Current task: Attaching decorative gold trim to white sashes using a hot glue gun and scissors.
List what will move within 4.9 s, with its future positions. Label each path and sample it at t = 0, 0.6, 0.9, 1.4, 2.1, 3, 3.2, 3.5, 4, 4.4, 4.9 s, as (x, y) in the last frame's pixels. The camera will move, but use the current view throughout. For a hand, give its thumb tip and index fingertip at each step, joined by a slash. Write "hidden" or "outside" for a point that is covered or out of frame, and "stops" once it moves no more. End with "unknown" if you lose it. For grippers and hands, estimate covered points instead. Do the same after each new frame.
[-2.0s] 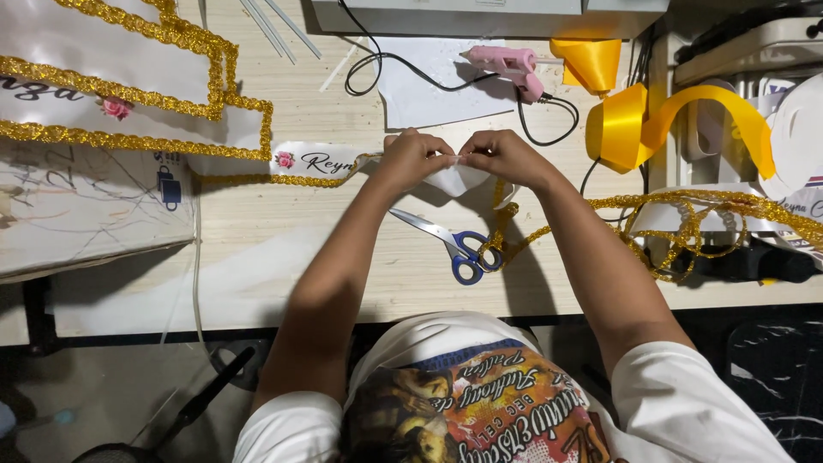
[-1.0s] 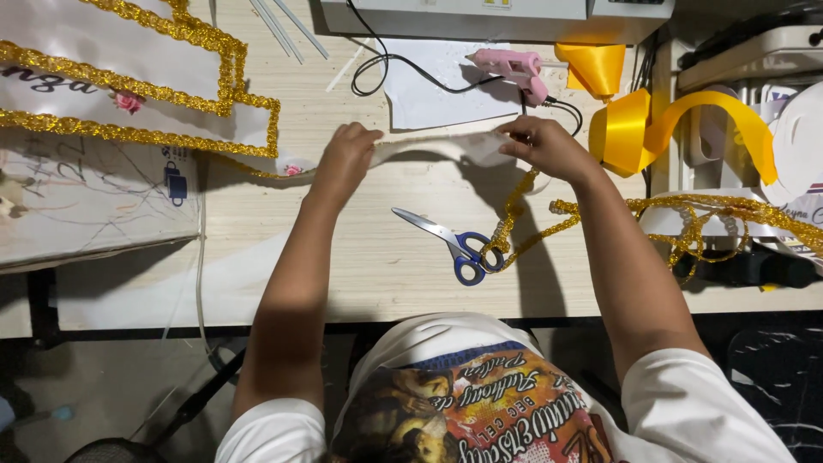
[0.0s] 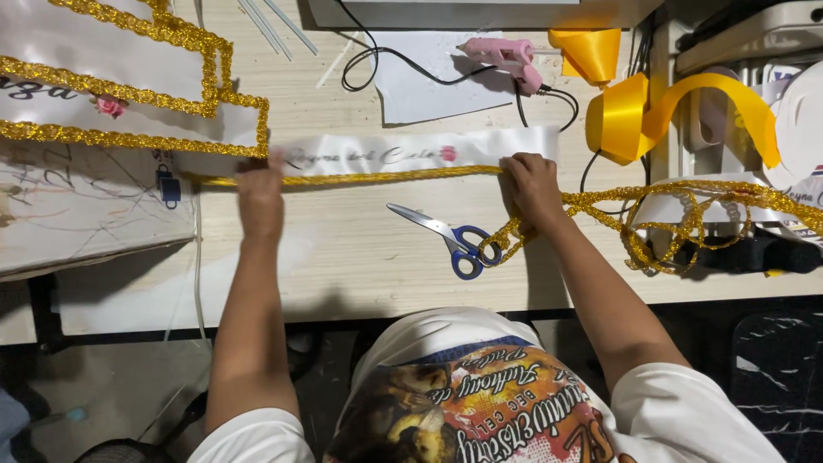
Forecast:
long gold braided trim: (489, 170) (484, 173) (498, 177) (525, 175) (523, 174) (478, 175) (474, 201) (480, 204) (465, 208) (480, 213) (485, 227)
left hand: (265, 177)/(279, 162) (380, 182)/(380, 173) (442, 188)/(454, 172) (436, 183)/(457, 165) (434, 178)/(440, 167) (469, 172)/(466, 172) (449, 170)/(448, 167) (425, 170)/(429, 174) (449, 174)/(436, 154) (454, 189)/(458, 177) (470, 200)/(464, 178)
right hand: (507, 175)/(503, 159) (500, 181)/(493, 164) (518, 179)/(511, 164) (553, 176)/(552, 169) (546, 170)/(553, 173) (471, 210)/(472, 200) (502, 186)/(505, 174) (505, 187)/(506, 172) (482, 200)/(509, 167) (516, 145)/(532, 134) (499, 71)/(510, 60)

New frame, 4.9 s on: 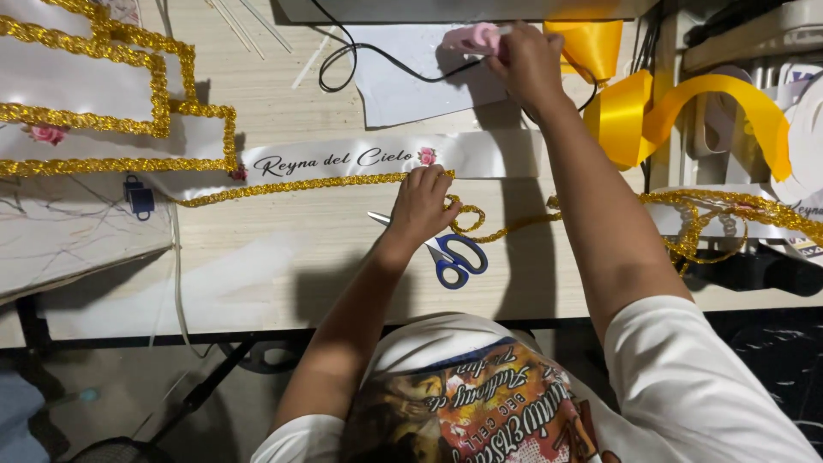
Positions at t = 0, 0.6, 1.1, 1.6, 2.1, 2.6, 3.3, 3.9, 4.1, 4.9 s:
pink hot glue gun: (485, 41) (567, 53) (490, 138) (484, 135) (484, 136) (508, 134) (543, 134) (561, 132) (563, 135) (591, 89)
left hand: (457, 203)/(449, 180) (453, 201)/(448, 169) (451, 200)/(446, 171) (444, 196)/(441, 175) stops
right hand: (488, 62)/(500, 49) (568, 83)/(564, 64) (499, 157)/(492, 145) (494, 151)/(491, 137) (493, 151)/(493, 136) (521, 149)/(518, 135) (552, 150)/(552, 134) (570, 148)/(570, 131) (573, 151)/(574, 136) (589, 113)/(587, 107)

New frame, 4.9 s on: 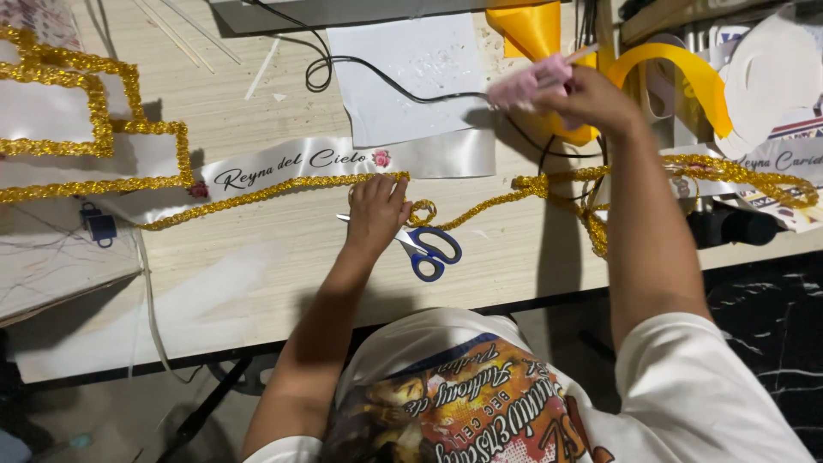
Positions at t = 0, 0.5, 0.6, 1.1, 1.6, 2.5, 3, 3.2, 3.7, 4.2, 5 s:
long gold braided trim: (463, 216) (463, 216) (463, 216) (424, 210) (413, 208) (445, 199) (469, 187) (454, 195) (492, 181) (501, 167) (498, 164)
pink hot glue gun: (536, 82) (442, 41) stops
left hand: (409, 204)/(404, 180) (412, 208)/(406, 182) (412, 208)/(405, 182) (401, 199)/(394, 183) (378, 205)/(379, 194) (399, 196)/(411, 172) stops
right hand: (538, 105)/(536, 100) (439, 63)/(442, 50) (440, 66)/(441, 53) (426, 198)/(419, 187) (423, 195)/(421, 202) (447, 198)/(445, 194) (459, 202)/(477, 176) (467, 204)/(471, 182) (506, 184)/(509, 186) (514, 165)/(523, 161) (511, 161)/(520, 156)

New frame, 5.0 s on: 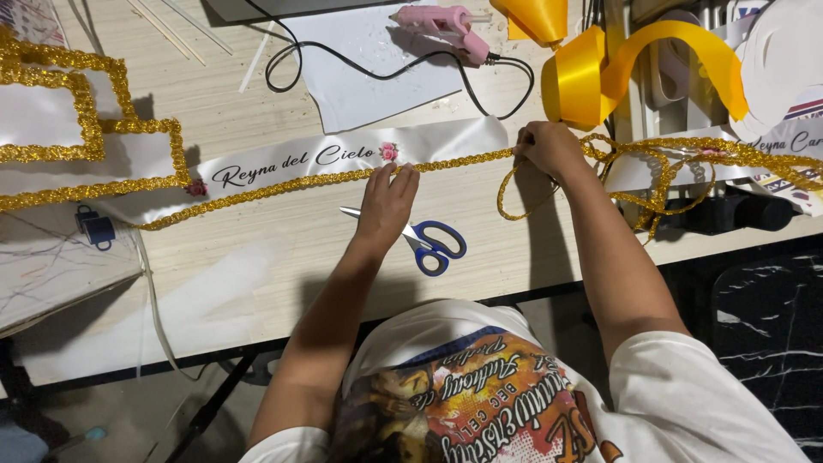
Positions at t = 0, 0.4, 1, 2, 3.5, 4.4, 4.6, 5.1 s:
left hand: (402, 190)/(414, 169) (408, 186)/(429, 162) (409, 187)/(428, 164) (408, 192)/(428, 165) (407, 193)/(426, 170) (413, 193)/(426, 169) (411, 192)/(426, 168) (426, 193)/(431, 169)
right hand: (514, 150)/(523, 145) (517, 152)/(521, 140) (516, 157)/(504, 141) (523, 160)/(530, 137) (502, 183)/(500, 161) (441, 199)/(441, 170) stops

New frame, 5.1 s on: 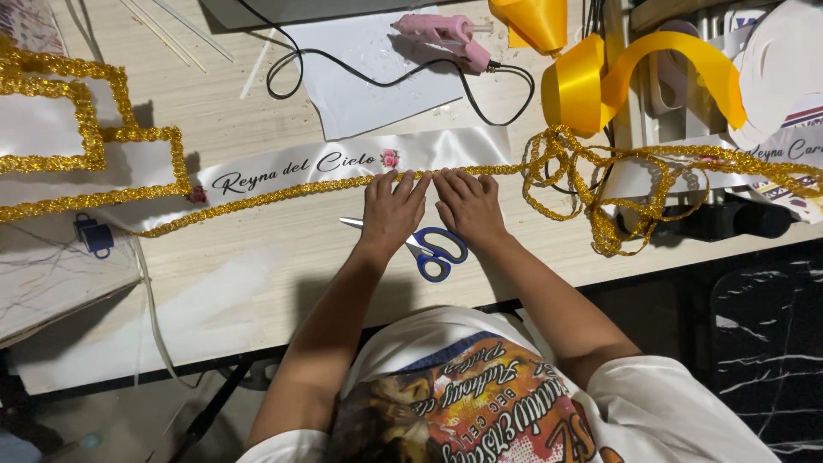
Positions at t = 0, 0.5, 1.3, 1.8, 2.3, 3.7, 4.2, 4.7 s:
left hand: (423, 196)/(428, 172) (422, 198)/(428, 173) (420, 198)/(427, 174) (410, 194)/(409, 173) stops
right hand: (440, 203)/(439, 173) (467, 198)/(465, 172) (490, 195)/(483, 174) (497, 194)/(496, 171) (502, 194)/(498, 171) (506, 189)/(504, 165) (542, 167)/(533, 160) (437, 211)/(424, 182)

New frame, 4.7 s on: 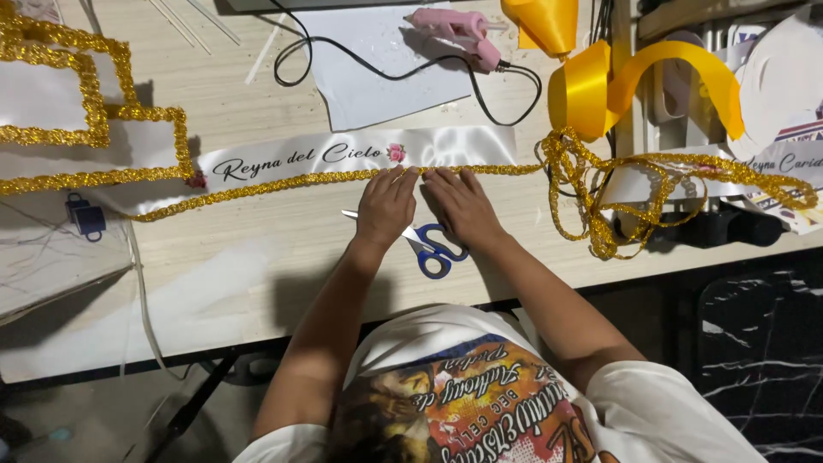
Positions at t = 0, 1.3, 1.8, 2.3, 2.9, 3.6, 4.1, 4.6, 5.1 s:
white satin sash printed Reyna del Cielo: (334, 152) (334, 152) (334, 152) (334, 152) (334, 152) (334, 152) (344, 159) (342, 172) (341, 169)
long gold braided trim: (507, 170) (507, 170) (507, 170) (507, 170) (507, 170) (507, 170) (510, 168) (493, 154) (484, 146)
left hand: (410, 191)/(414, 171) (410, 189)/(414, 170) (410, 190)/(414, 170) (412, 193)/(416, 174) (409, 197)/(414, 176) (409, 193)/(403, 185) (400, 188)/(397, 184) (476, 215)/(479, 203) (418, 148)/(437, 135)
right hand: (441, 206)/(431, 177) (490, 196)/(485, 168) (498, 188)/(499, 164) (495, 185)/(497, 163) (496, 189)/(500, 165) (501, 187)/(513, 166) (512, 180)/(524, 160) (502, 154)/(501, 151) (511, 145)/(523, 123)

